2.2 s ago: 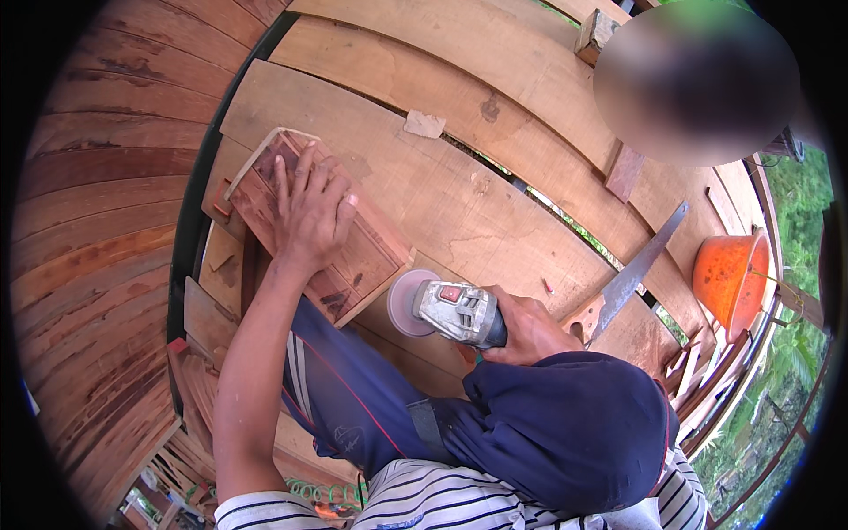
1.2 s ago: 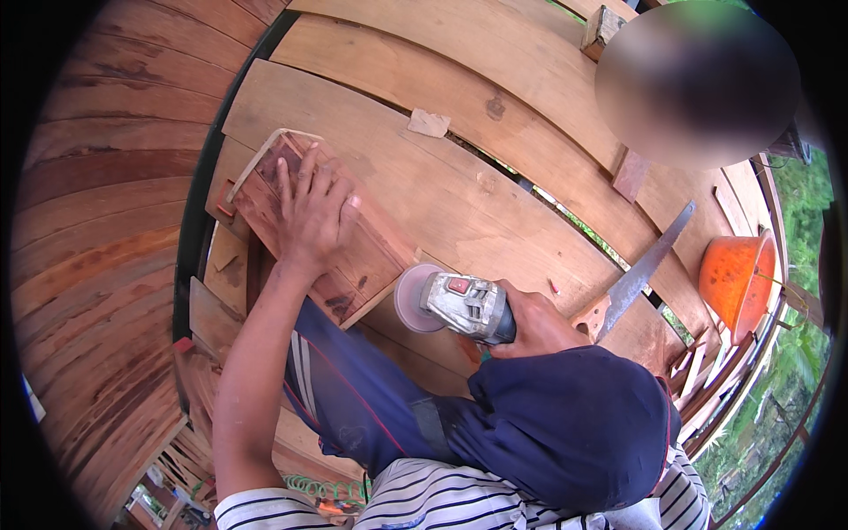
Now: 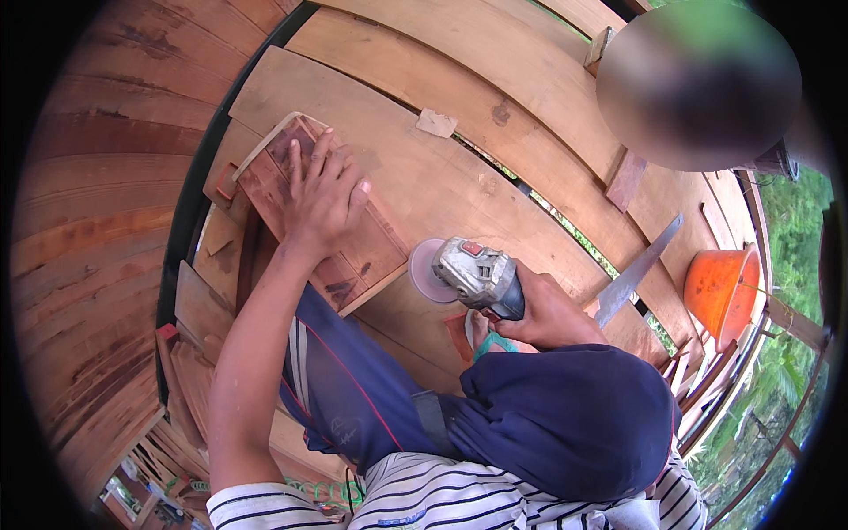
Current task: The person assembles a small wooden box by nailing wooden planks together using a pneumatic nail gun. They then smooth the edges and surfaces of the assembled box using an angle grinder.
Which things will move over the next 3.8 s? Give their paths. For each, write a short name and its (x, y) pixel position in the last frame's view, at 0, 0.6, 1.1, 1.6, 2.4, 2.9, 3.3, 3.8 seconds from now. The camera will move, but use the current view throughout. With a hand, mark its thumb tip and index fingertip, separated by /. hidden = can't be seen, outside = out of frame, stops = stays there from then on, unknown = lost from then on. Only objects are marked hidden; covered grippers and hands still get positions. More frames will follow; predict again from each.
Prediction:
angle grinder: (485, 282) (479, 284) (483, 280) (486, 272) (473, 291) (475, 289) (469, 295) (469, 284)
right hand: (494, 322)/(502, 278) (491, 326)/(500, 278) (490, 322)/(502, 274) (493, 314)/(498, 265) (476, 332)/(478, 284) (477, 329)/(481, 282) (474, 331)/(486, 280) (478, 327)/(491, 276)

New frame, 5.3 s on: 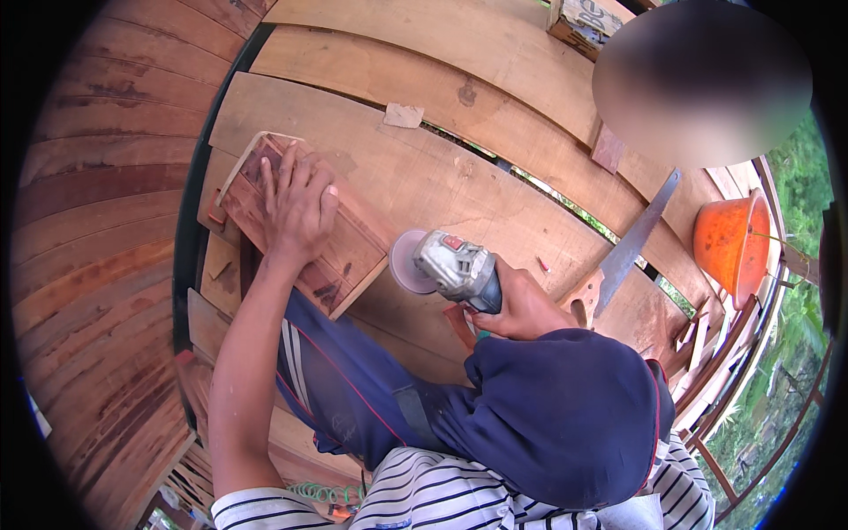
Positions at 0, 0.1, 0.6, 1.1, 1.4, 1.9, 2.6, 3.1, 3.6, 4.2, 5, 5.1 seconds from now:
wooden box: (307, 227) (308, 226) (311, 220) (317, 219) (328, 214) (322, 219) (316, 222) (317, 223) (311, 218) (304, 218) stops
angle grinder: (466, 272) (457, 280) (480, 249) (465, 268) (499, 257) (466, 258) (449, 273) (460, 263) (464, 209) (453, 201) (450, 214) (454, 192)
left hand: (331, 187)/(326, 177) (330, 186)/(325, 177) (332, 182)/(325, 170) (340, 213)/(324, 172) (351, 224)/(329, 161) (314, 207)/(303, 190) (300, 205)/(303, 192) (295, 200)/(296, 188) (265, 216)/(264, 201) (271, 220)/(270, 206) (272, 227)/(269, 211) (272, 228)/(270, 213)
right hand: (474, 316)/(478, 265) (475, 318)/(476, 260) (478, 291)/(488, 249) (462, 299)/(465, 265) (492, 287)/(489, 255) (463, 290)/(467, 255) (448, 309)/(453, 266) (453, 302)/(461, 260) (458, 237)/(467, 205) (457, 233)/(453, 197) (465, 240)/(455, 201) (468, 223)/(460, 188)

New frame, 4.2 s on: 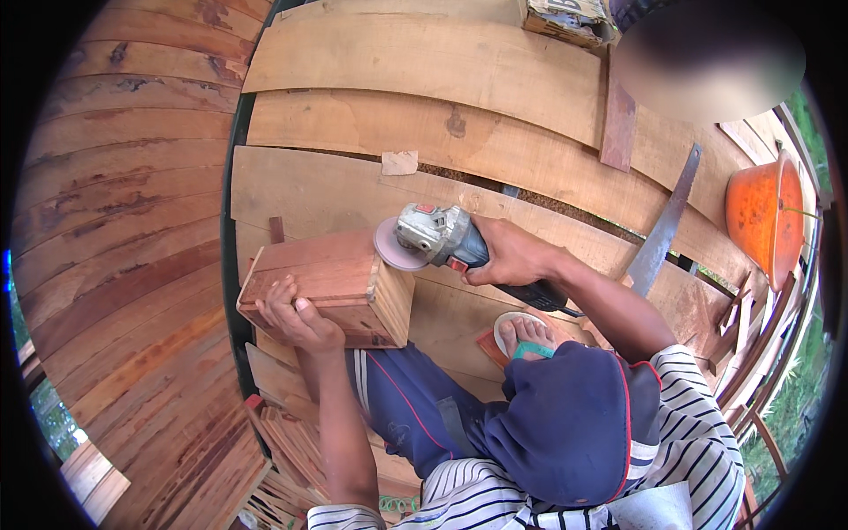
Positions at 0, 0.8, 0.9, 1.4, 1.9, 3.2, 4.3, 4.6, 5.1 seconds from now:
angle grinder: (462, 244) (458, 264) (459, 240) (455, 245) (439, 234) (451, 277) (459, 245) (465, 284) (458, 300)
left hand: (299, 298)/(296, 284) (301, 304)/(297, 287) (302, 305)/(298, 289) (303, 311)/(299, 296) (306, 312)/(300, 295) (295, 309)/(292, 290) (307, 323)/(299, 305) (307, 323)/(301, 306) (303, 316)/(299, 299)
right hand: (470, 277)/(464, 238) (475, 289)/(461, 248) (477, 270)/(466, 232) (475, 276)/(463, 240) (469, 263)/(449, 228) (453, 310)/(451, 267) (469, 286)/(453, 252) (475, 322)/(464, 278) (461, 331)/(454, 287)

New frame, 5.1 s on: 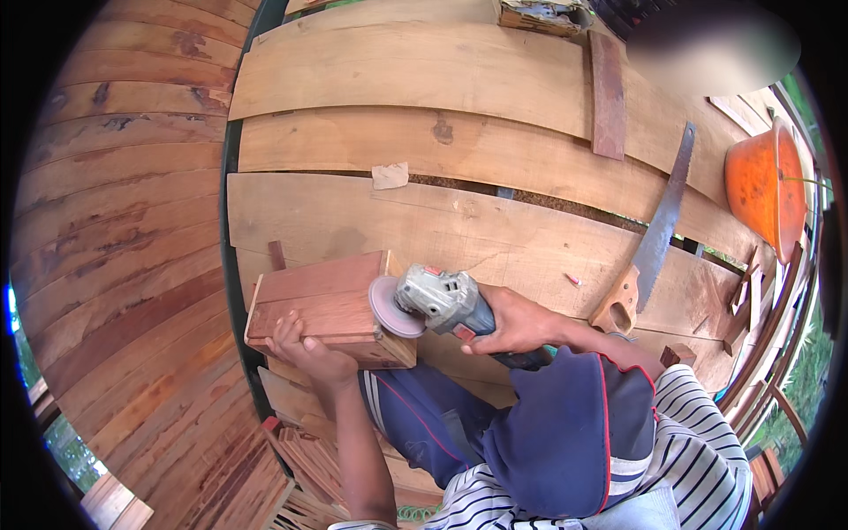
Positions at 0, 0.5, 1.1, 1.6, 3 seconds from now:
wooden box: (333, 310) (338, 307) (333, 311) (335, 316) (359, 327)
angle grinder: (462, 309) (461, 284) (453, 244) (446, 260) (513, 258)
left hand: (309, 338)/(304, 321) (307, 339)/(300, 316) (306, 336)/(300, 317) (313, 330)/(307, 313) (388, 334)/(314, 290)
right hand: (468, 340)/(457, 296) (457, 322)/(453, 294) (474, 277)/(464, 241) (472, 284)/(454, 245) (509, 290)/(508, 254)

